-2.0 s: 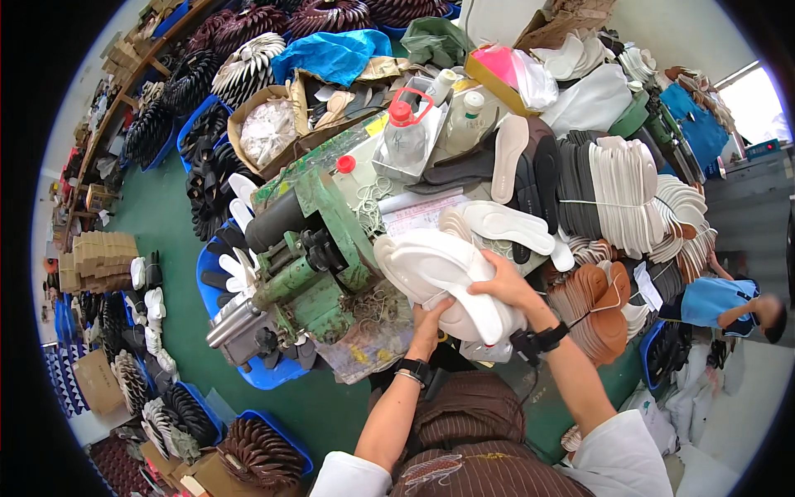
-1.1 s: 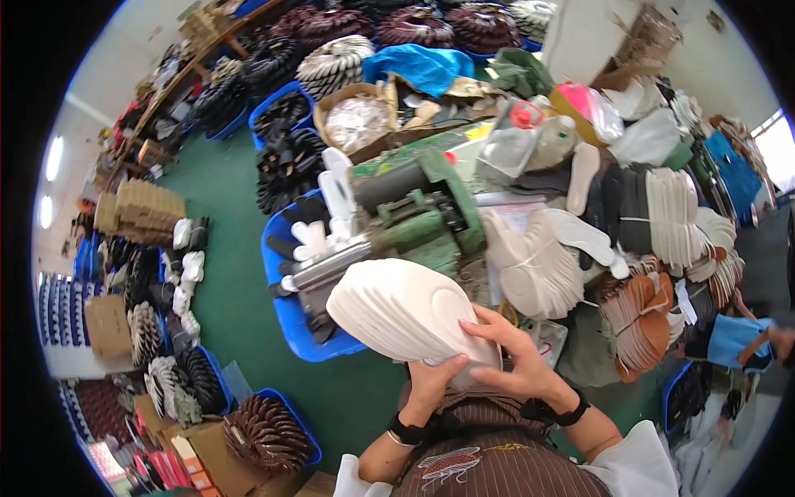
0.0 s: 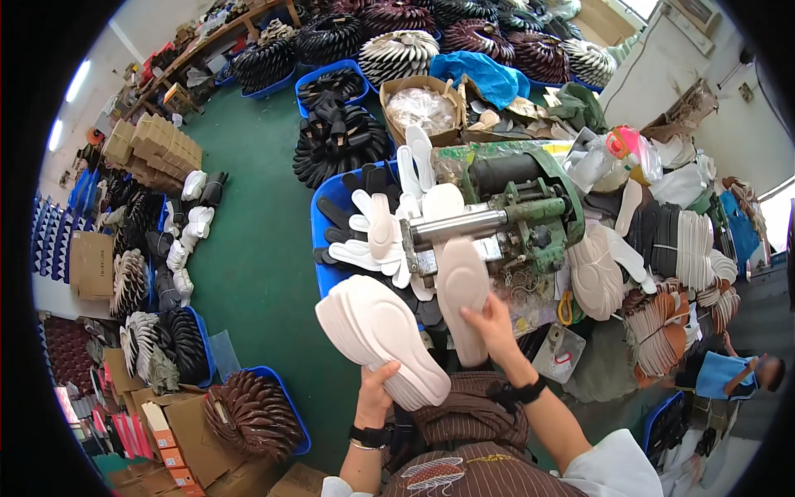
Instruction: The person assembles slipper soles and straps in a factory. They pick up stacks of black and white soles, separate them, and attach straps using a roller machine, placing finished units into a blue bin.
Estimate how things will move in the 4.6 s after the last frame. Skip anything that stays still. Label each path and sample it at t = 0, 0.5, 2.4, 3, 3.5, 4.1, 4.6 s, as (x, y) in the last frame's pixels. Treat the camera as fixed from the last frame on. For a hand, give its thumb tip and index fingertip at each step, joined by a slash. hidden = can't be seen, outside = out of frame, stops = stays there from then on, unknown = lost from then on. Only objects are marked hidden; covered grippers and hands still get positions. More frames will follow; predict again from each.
small stack of white insoles: (379, 338) (400, 314) (409, 317) (398, 321) (409, 319) (414, 317) (419, 317)
white insole: (463, 296) (437, 198) hidden hidden hidden hidden hidden
left hand: (394, 363)/(387, 334) (438, 337)/(420, 315) (422, 331)/(418, 317) (424, 327)/(416, 318) (423, 325)/(424, 320) (398, 320)/(422, 313) (415, 317)/(420, 321)
right hand: (463, 300)/(465, 281) (442, 332)/(445, 311) (441, 323)/(440, 317) (476, 292)/(474, 293) (472, 280)/(469, 276) (456, 286)/(451, 285) (431, 334)/(441, 336)

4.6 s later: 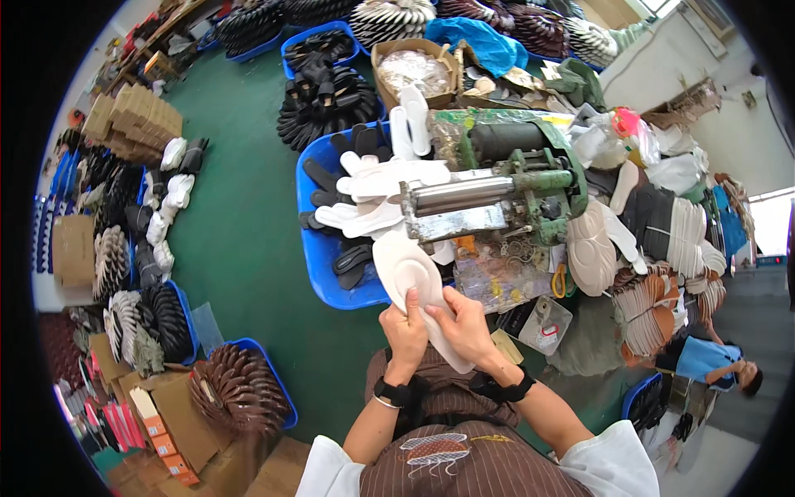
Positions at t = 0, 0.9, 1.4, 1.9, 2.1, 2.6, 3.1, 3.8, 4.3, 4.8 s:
tied bundle of white insoles: (590, 248) (590, 248) (590, 248) (565, 238) (563, 240) (543, 233) (572, 247) stops
thick stack of white insoles: hidden hidden hidden hidden hidden (591, 258) (618, 316) (608, 332) (569, 287) hidden
few loose white insoles: (620, 234) (620, 234) (620, 234) (620, 234) (620, 234) (620, 234) (620, 234) (602, 217) (627, 221) (626, 217)
single cream insole: hidden (617, 251) (621, 198) stops
left hand: (412, 288)/(416, 291) (454, 292)/(454, 286) (578, 267)/(542, 242) (563, 262)/(529, 234) (556, 266)/(526, 230) (553, 262)/(535, 228) (625, 331)/(620, 265) (609, 365)/(598, 311) (587, 331)/(554, 291) unknown
right hand: (429, 307)/(440, 308) (621, 265)/(622, 267) (611, 243)/(623, 231) (568, 282)/(597, 252) (570, 281)/(598, 251) (593, 291)/(607, 256) (636, 330)/(613, 293) (605, 230)/(605, 217) (634, 222)/(630, 217) (634, 225)/(630, 215)

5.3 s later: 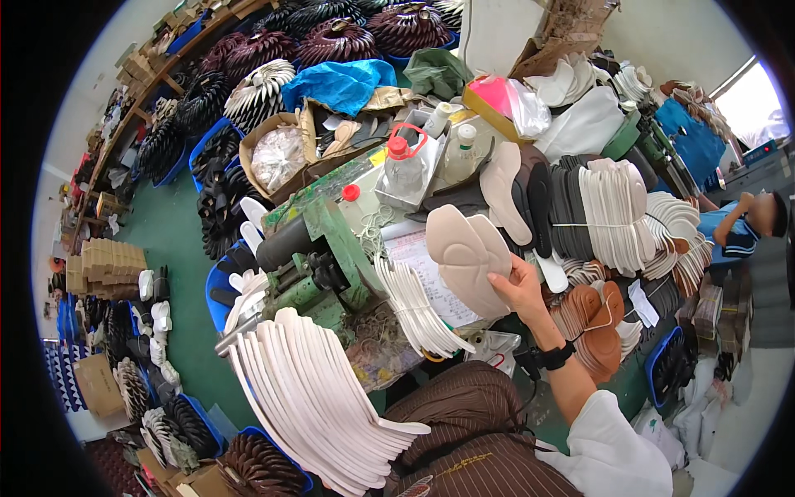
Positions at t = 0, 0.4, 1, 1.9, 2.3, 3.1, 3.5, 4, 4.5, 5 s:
thick stack of white insoles: hidden hidden (294, 409) (263, 415) (264, 408) (259, 406) (258, 403) stops
few loose white insoles: (470, 258) (488, 256) stops
right hand: (489, 277)/(484, 254) (502, 261)/(504, 238) (327, 417)/(321, 390) (297, 357)/(298, 356) (290, 390)/(286, 390) (289, 360)/(291, 359) (295, 355)/(295, 356) (282, 381)/(281, 379) (294, 379)/(289, 375) (295, 359)/(295, 357)

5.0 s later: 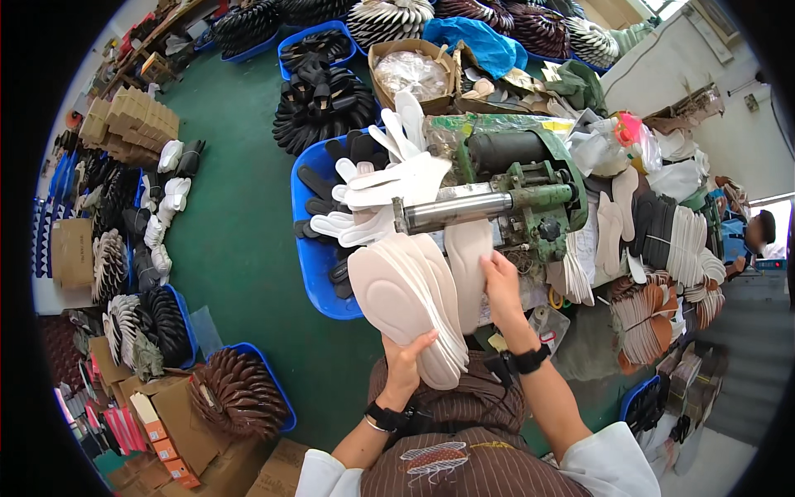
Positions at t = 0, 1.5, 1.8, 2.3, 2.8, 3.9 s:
thick stack of white insoles: (407, 302) (406, 302) (405, 302) (416, 297) (415, 299) (423, 297)
left hand: (434, 335)/(408, 305) (437, 329)/(421, 311) (436, 328)/(420, 310) (440, 331)/(421, 311) (446, 325)/(428, 309) (429, 320)/(427, 309)
right hand: (477, 262)/(468, 262) (464, 286)/(453, 294) (455, 287)/(445, 280) (474, 289)/(455, 287) (482, 263)/(473, 269) (474, 264)/(461, 268)

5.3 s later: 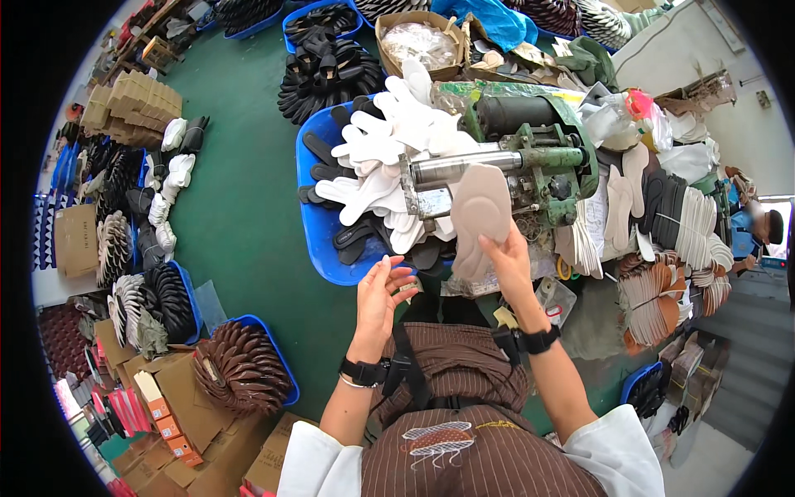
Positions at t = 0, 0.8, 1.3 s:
left hand: (385, 258)/(402, 260) (361, 235)/(374, 230) (383, 237)/(394, 234)
right hand: (479, 242)/(484, 223) (404, 356)/(408, 329) (420, 352)/(417, 325)

